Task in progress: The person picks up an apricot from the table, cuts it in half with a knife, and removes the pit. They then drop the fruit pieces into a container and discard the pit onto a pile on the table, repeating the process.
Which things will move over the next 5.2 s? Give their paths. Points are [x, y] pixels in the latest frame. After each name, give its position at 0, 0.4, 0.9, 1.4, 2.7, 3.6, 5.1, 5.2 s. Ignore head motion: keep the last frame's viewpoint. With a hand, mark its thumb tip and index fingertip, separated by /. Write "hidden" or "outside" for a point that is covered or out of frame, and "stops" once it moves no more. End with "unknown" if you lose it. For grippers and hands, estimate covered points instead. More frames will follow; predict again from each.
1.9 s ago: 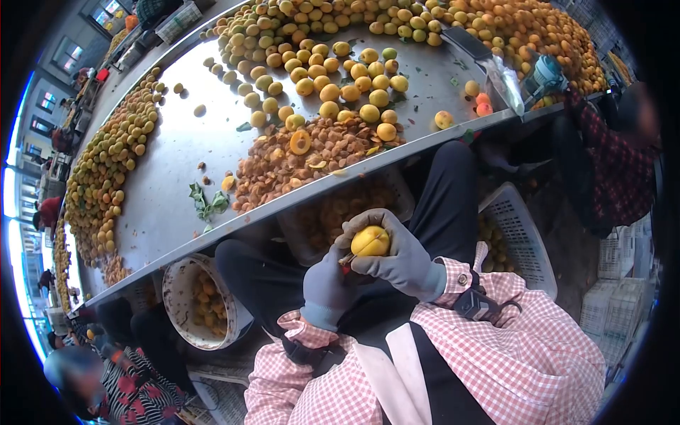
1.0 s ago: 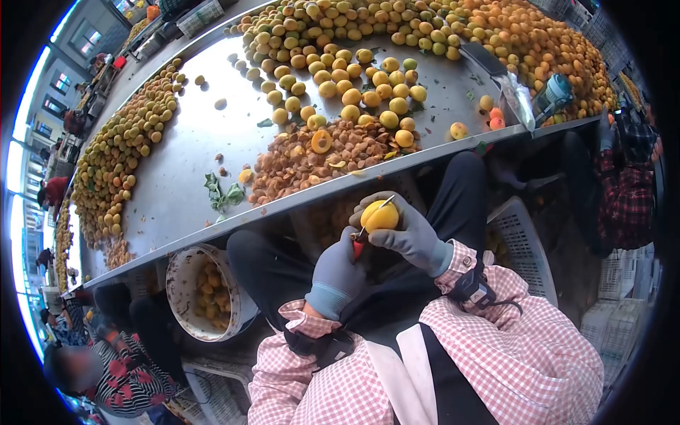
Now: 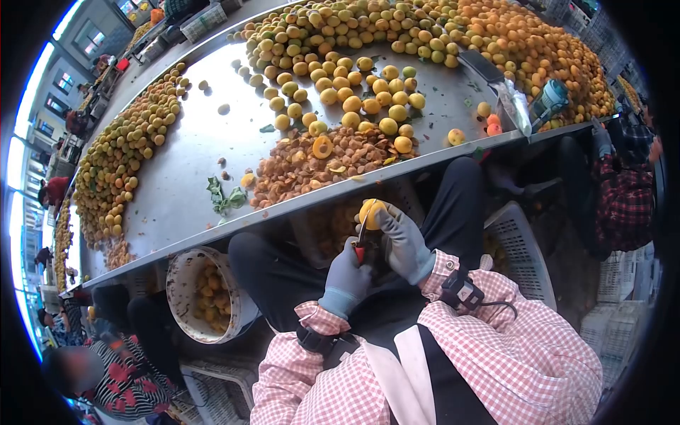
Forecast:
red-handled curved knife: [360, 242] [357, 247] [337, 243] [366, 236] [333, 155] stops
yellow apricot: [373, 214] [373, 219] [384, 213] [385, 235] [390, 229] [386, 223] [398, 212] [399, 205]
left hand: [372, 256]/[362, 244] [369, 258]/[359, 249] [357, 250]/[353, 238] [394, 251]/[364, 198] [404, 248]/[384, 201] [400, 228]/[380, 214] [346, 213]/[342, 221] [339, 208]/[322, 203]
right hand: [381, 213]/[366, 207] [374, 215]/[369, 206] [395, 193]/[377, 204] [380, 225]/[370, 226] [379, 210]/[366, 205] [398, 191]/[389, 208] [400, 187]/[387, 201] [405, 185]/[387, 197]

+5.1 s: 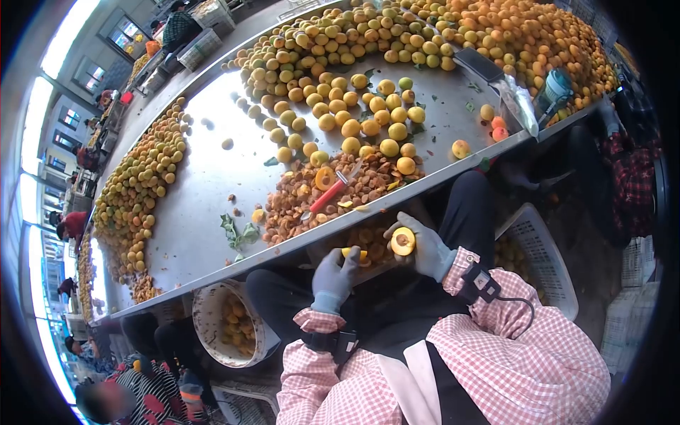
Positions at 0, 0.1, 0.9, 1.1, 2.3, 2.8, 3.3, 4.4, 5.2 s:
red-handled curved knife: [334, 190] [334, 190] [328, 184] [310, 171] [358, 271] [323, 272] [325, 285] stops
yellow apricot: [403, 241] [403, 235] [405, 240] [381, 247] [387, 301] [386, 293] [387, 294] [394, 296] [388, 300]
left hand: [351, 248]/[349, 253] [344, 243]/[328, 239] [329, 189]/[326, 176] [320, 185]/[307, 172] [363, 247]/[368, 220] [321, 246]/[323, 231] [326, 261]/[329, 245] [334, 269]/[343, 249] [333, 269]/[347, 257]
right hand: [403, 216]/[391, 232] [408, 213]/[391, 228] [405, 223]/[391, 225] [379, 235]/[362, 234] [369, 299]/[362, 299] [389, 270]/[367, 273] [385, 301]/[368, 281] [377, 304]/[374, 289] [373, 317]/[374, 289]

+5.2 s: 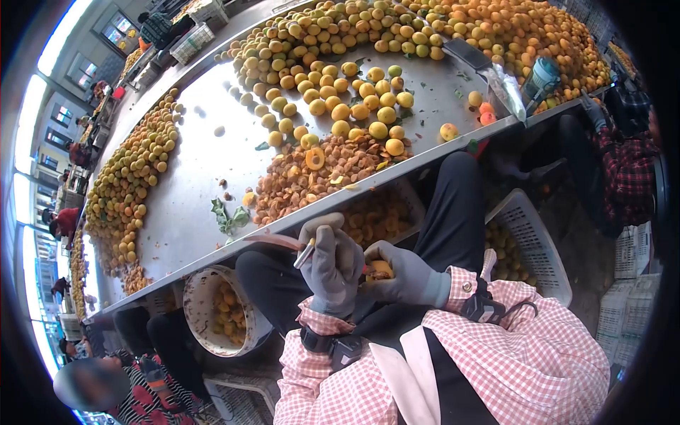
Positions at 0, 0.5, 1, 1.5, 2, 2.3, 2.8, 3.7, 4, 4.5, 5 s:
red-handled curved knife: [311, 253] [303, 254] [307, 249] [320, 250] [322, 256] [306, 256] [308, 259] [285, 246] [287, 259] [298, 255] [314, 249]
yellow apricot: [378, 273] [374, 279] [374, 282] [379, 286] [379, 283] [370, 270] [370, 274] [364, 254] hidden hidden hidden
left hand: [322, 233]/[336, 222] [321, 257]/[341, 234] [318, 246]/[336, 237] [344, 255]/[362, 248] [342, 255]/[357, 248] [330, 253]/[345, 241] [336, 258]/[349, 248] [267, 227]/[286, 226] [271, 242]/[289, 241] [291, 241]/[305, 243] [314, 233]/[323, 239]
right hand: [364, 290]/[364, 262] [358, 299]/[353, 281] [361, 306]/[352, 288] [369, 305]/[355, 277] [365, 302]/[352, 276] [356, 294]/[350, 270] [357, 303]/[347, 285] [370, 258]/[349, 242] [367, 237]/[363, 225] [330, 170]/[322, 162] [472, 107]/[478, 101]

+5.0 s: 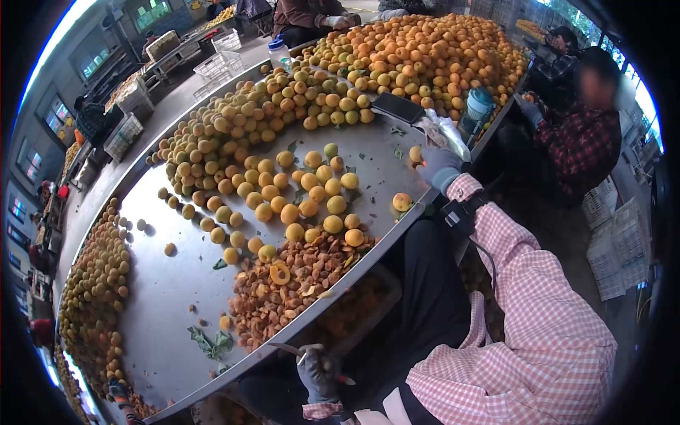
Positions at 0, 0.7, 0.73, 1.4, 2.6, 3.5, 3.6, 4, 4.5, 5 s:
red-handled curved knife: [313, 363] [327, 347] [327, 348] [352, 348] [350, 363] [353, 377] [350, 377] [344, 374] [303, 371] [363, 379]
red-orange apricot: [432, 186] [425, 197] [421, 207] [386, 335] [373, 347] [369, 363] [369, 365] [372, 369] [372, 360] [388, 353]
left hand: [308, 350]/[318, 351] [339, 341]/[343, 342] [340, 340]/[344, 340] [356, 350]/[345, 346] [350, 366]/[336, 355] [346, 380]/[338, 373] [343, 378]/[336, 373] [331, 369]/[326, 364] [322, 372]/[307, 359] [379, 379]/[356, 365]
right hand: [417, 168]/[422, 159] [436, 173]/[409, 186] [436, 181]/[405, 197] [384, 317]/[365, 327] [374, 364]/[356, 341] [369, 383]/[362, 361] [369, 383]/[363, 364] [372, 381]/[362, 370] [383, 375]/[354, 350] [389, 371]/[366, 350]

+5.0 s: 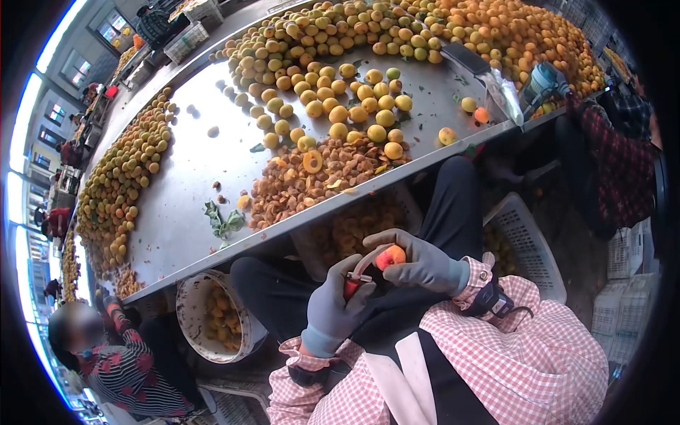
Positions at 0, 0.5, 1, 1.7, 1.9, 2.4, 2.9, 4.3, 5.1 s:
red-handled curved knife: [355, 277] [362, 286] [363, 283] [365, 269] [357, 263] [356, 287] [357, 291] [365, 251] [360, 250]
red-orange apricot: [390, 258] [388, 277] [383, 282] [384, 267] [381, 260] [392, 252] [388, 265] [375, 242] [374, 233]
left hand: [370, 284]/[354, 258] [371, 291]/[358, 271] [369, 288]/[359, 266] [385, 287]/[365, 243] [370, 281]/[360, 235] [366, 290]/[348, 253] [358, 292]/[351, 272] [363, 268]/[355, 254] [359, 265]/[349, 252]
right hand: [385, 273]/[370, 245] [377, 303]/[372, 270] [370, 308]/[370, 276] [371, 284]/[370, 260] [375, 268]/[371, 253] [384, 276]/[376, 238] [386, 283]/[371, 251] [374, 243]/[369, 224] [378, 235]/[373, 224]

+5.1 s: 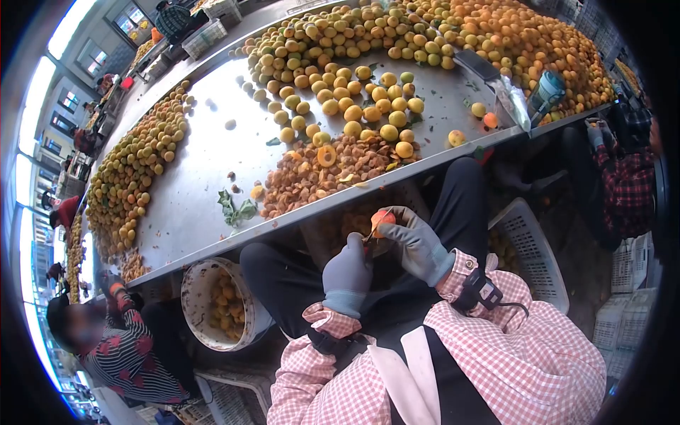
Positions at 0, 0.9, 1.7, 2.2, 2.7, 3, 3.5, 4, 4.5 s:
red-handled curved knife: [368, 240] [366, 239] [349, 234] [283, 241] [255, 241] [252, 238] [248, 243] [256, 241] [266, 234]
red-orange apricot: [382, 222] [379, 223] [389, 228] [390, 226] [380, 224] hidden hidden hidden [354, 186]
left hand: [366, 255]/[357, 242] [361, 251]/[355, 241] [358, 244]/[348, 236] [299, 243]/[303, 240] [262, 241]/[268, 237] [259, 239]/[266, 236] [253, 245]/[264, 240] [263, 242]/[272, 237] [275, 235]/[284, 231]
right hand: [386, 224]/[382, 214] [386, 224]/[375, 218] [397, 235]/[381, 214] [392, 226]/[383, 213] [379, 224]/[377, 222] [376, 236]/[373, 235] [350, 238]/[352, 235] [352, 239]/[356, 236] [345, 162]/[338, 178]

